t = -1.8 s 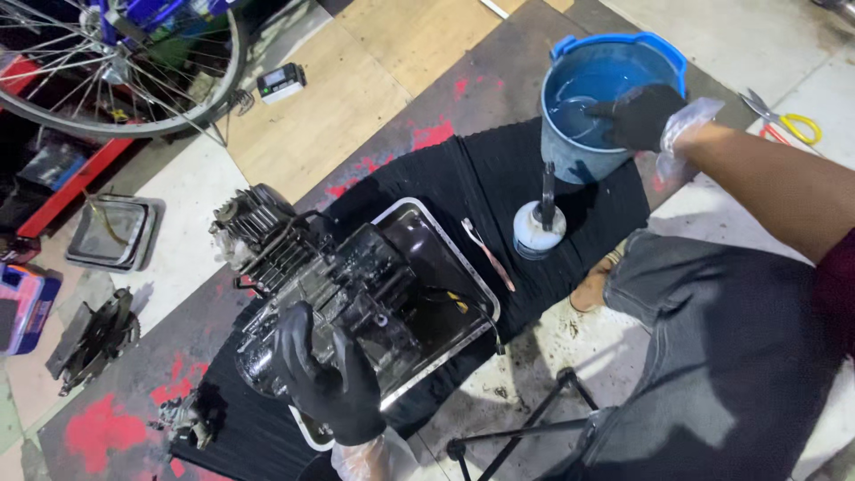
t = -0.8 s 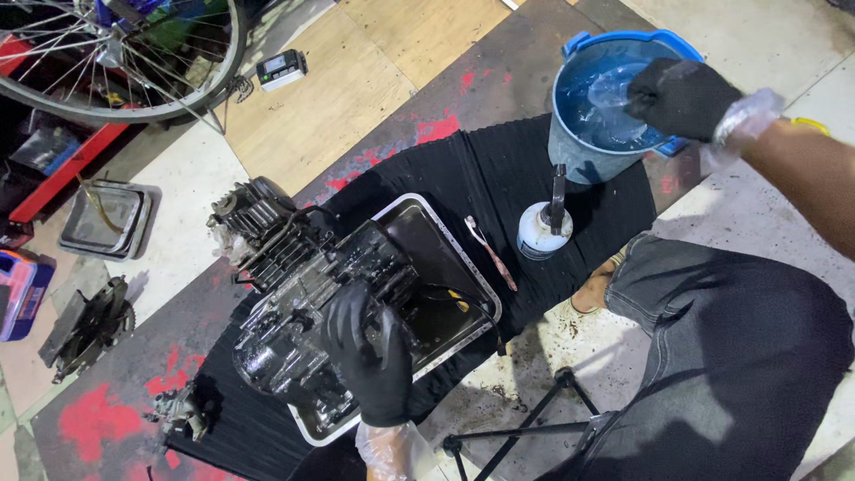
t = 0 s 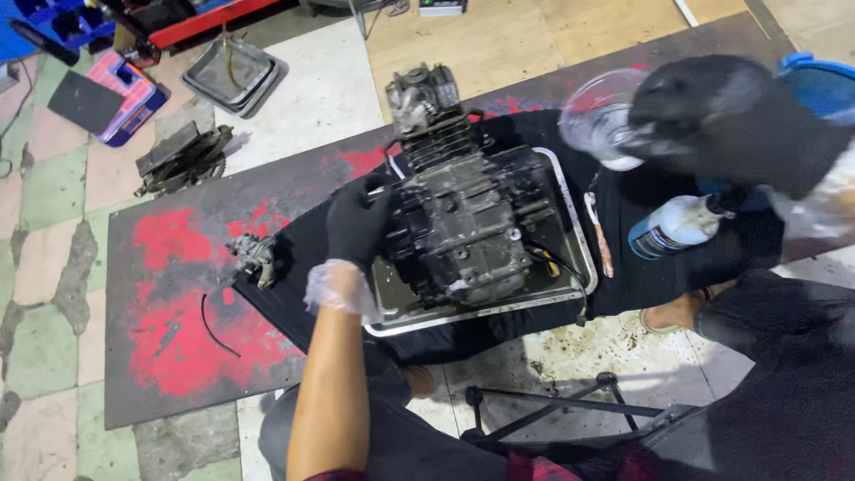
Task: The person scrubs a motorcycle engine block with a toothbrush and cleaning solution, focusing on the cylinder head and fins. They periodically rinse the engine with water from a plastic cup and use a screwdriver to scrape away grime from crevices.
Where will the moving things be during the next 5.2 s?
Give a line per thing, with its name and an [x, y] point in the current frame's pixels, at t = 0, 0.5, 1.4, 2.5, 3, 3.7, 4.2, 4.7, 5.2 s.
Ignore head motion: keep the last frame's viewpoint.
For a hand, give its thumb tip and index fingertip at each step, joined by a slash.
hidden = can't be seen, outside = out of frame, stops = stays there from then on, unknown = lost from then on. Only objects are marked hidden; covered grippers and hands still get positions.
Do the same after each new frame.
clear plastic cup: [604, 120] [474, 158] [430, 172] [433, 155] [480, 192] [501, 190] [489, 219] [543, 191] [604, 161]
left hand: [391, 190]/[384, 181] [398, 200]/[386, 194] [388, 218]/[383, 207] [392, 213]/[382, 207] [412, 220]/[402, 194] [448, 222]/[434, 183] [448, 223]/[434, 182] [449, 226]/[431, 181] [451, 224]/[424, 172]
right hand: [645, 154]/[642, 124] [500, 187]/[499, 165] [464, 185]/[445, 178] [469, 184]/[465, 156] [505, 231]/[502, 204] [518, 219]/[510, 193] [497, 248]/[503, 229] [494, 273]/[505, 256] [617, 196]/[620, 167]

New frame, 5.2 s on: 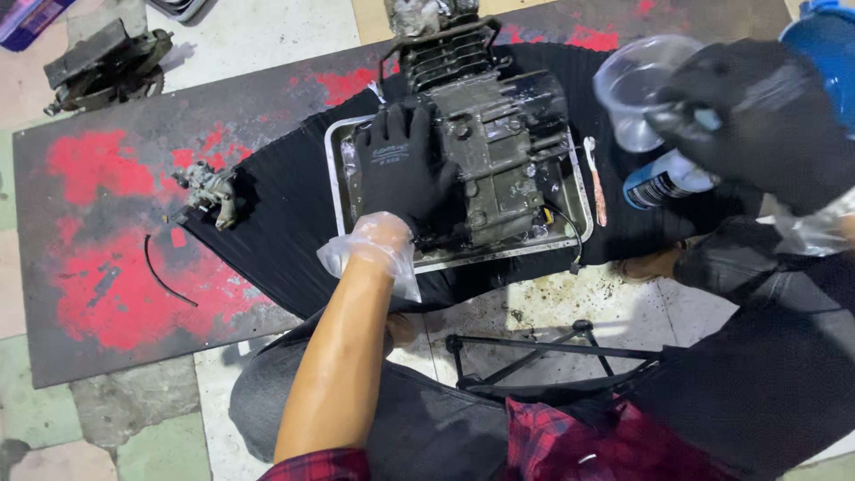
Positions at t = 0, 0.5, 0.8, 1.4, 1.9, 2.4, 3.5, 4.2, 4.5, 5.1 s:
clear plastic cup: [641, 91] outside [834, 65] [773, 87] [797, 19] [578, 111] [521, 130] [450, 171] [467, 171] [512, 102]
left hand: [453, 169]/[425, 106] [587, 232]/[577, 216] [579, 265]/[570, 253] [592, 265]/[582, 253] [549, 204]/[544, 180] [479, 174]/[464, 112] [388, 165]/[372, 132] [375, 176]/[349, 165] [382, 173]/[350, 164] [384, 170]/[352, 143]
right hand: [653, 131]/[657, 99] outside [845, 102]/[834, 84] [787, 98]/[779, 92] [801, 65]/[794, 48] [592, 139]/[602, 130] [540, 169]/[533, 148] [448, 173]/[462, 155] [407, 150]/[426, 120] [506, 64]/[523, 52]

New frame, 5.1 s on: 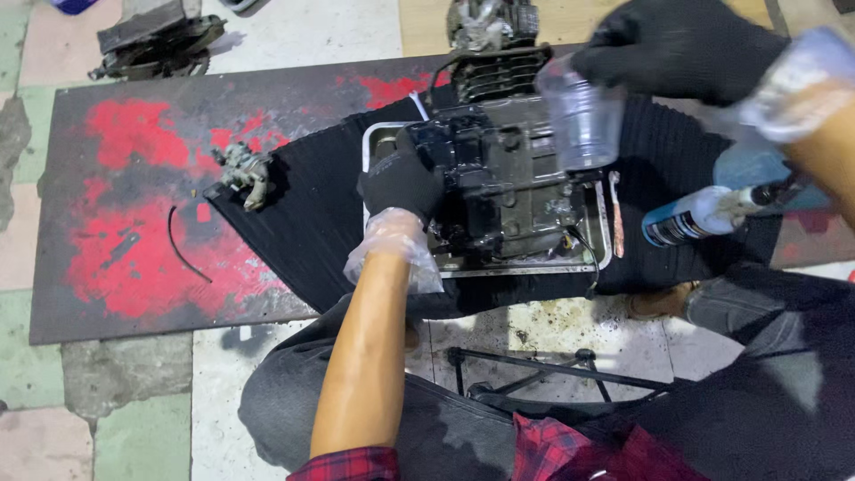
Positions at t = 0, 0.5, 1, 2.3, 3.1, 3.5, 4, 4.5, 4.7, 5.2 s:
clear plastic cup: [583, 112] outside hidden hidden hidden hidden hidden hidden hidden hidden
pink and white toothbrush: [616, 216] [616, 216] [616, 216] [606, 215] [551, 256] [543, 255] [541, 249] [556, 249] [522, 255] [559, 246]
left hand: [439, 164]/[409, 134] [487, 185]/[469, 142] [531, 290]/[515, 267] [551, 342]/[535, 320] [503, 188]/[488, 136] [496, 176]/[470, 113] stops
right hand: [586, 74]/[599, 65] [833, 104]/[837, 107] [781, 184]/[782, 181] [604, 240]/[611, 241] [559, 284]/[550, 288] [567, 269]/[560, 260] [572, 254]/[564, 235] [577, 252]/[569, 245] [559, 260]/[550, 251] [578, 254]/[573, 243]

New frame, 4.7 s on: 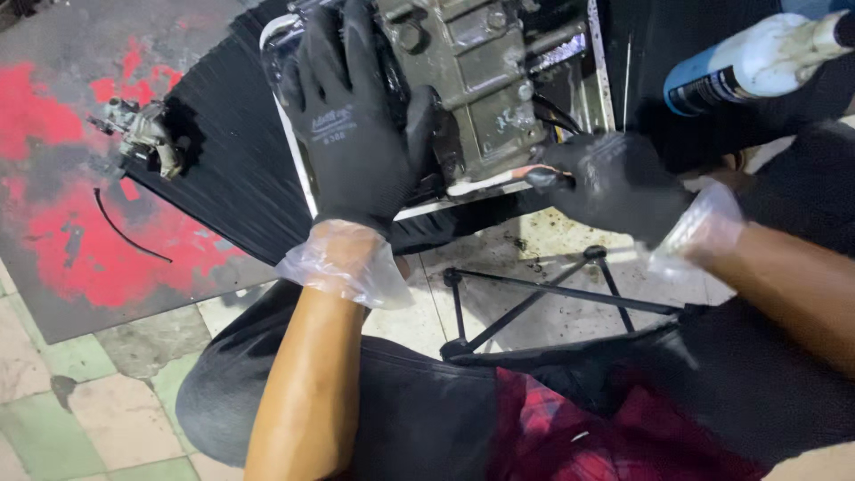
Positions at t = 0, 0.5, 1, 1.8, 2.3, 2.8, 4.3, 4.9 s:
pink and white toothbrush: [505, 178] [548, 166] [531, 174] [523, 179] [612, 92] [573, 9] [564, 8] [609, 80]
right hand: [556, 177]/[547, 159] [575, 174]/[571, 152] [561, 178]/[554, 165] [543, 204]/[548, 225] [630, 139]/[620, 161] [605, 33]/[619, 45] [594, 39]/[599, 47] [620, 114]/[617, 119]

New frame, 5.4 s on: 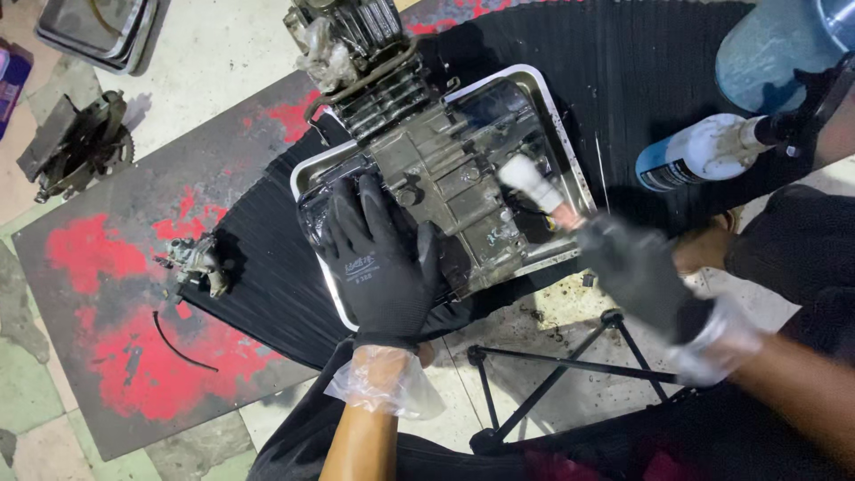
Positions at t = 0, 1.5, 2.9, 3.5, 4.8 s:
pink and white toothbrush: [550, 200] [515, 211] [481, 146] [441, 163] [456, 231]
left hand: [426, 225]/[362, 180] [425, 233]/[362, 188] [455, 289]/[396, 235] [466, 296]/[420, 244] [360, 213]/[291, 194]
right hand: [578, 236]/[571, 236] [552, 217]/[551, 197] [562, 124]/[550, 132] [534, 170]/[506, 141] [515, 280]/[495, 252]

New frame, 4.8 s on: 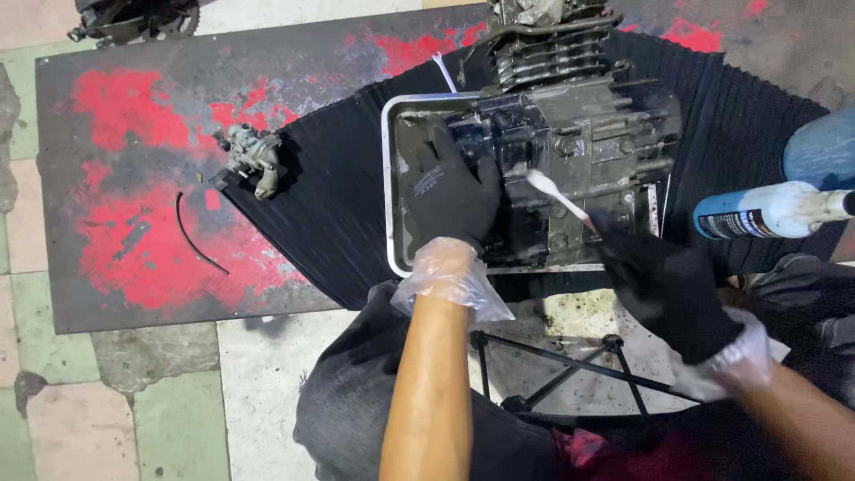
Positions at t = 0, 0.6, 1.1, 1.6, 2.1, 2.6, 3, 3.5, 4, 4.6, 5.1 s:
pink and white toothbrush: [566, 203] [550, 185] [531, 189] [503, 180] [516, 174] [514, 175] [504, 173] [486, 125] [521, 189] [534, 202] [516, 190]
yellow-handled screwdriver: hidden hidden hidden hidden hidden hidden [608, 235] [643, 296] [567, 275] [542, 290] [516, 266]
left hand: [486, 158]/[427, 117] [490, 159]/[447, 138] [548, 198]/[531, 187] [518, 188]/[496, 184] [528, 187]/[509, 188] [529, 187]/[508, 188] [517, 181]/[495, 192] [491, 143]/[477, 140] [559, 198]/[537, 202] [562, 202]/[551, 208] [535, 193]/[521, 186]
right hand: [610, 261]/[601, 230] [581, 254]/[572, 214] [575, 315]/[570, 275] [609, 218]/[608, 217] [588, 218]/[594, 211] [605, 238]/[615, 239] [612, 249]/[617, 247] [641, 320]/[632, 310] [576, 289]/[555, 291] [559, 286]/[535, 291] [523, 246]/[501, 262]

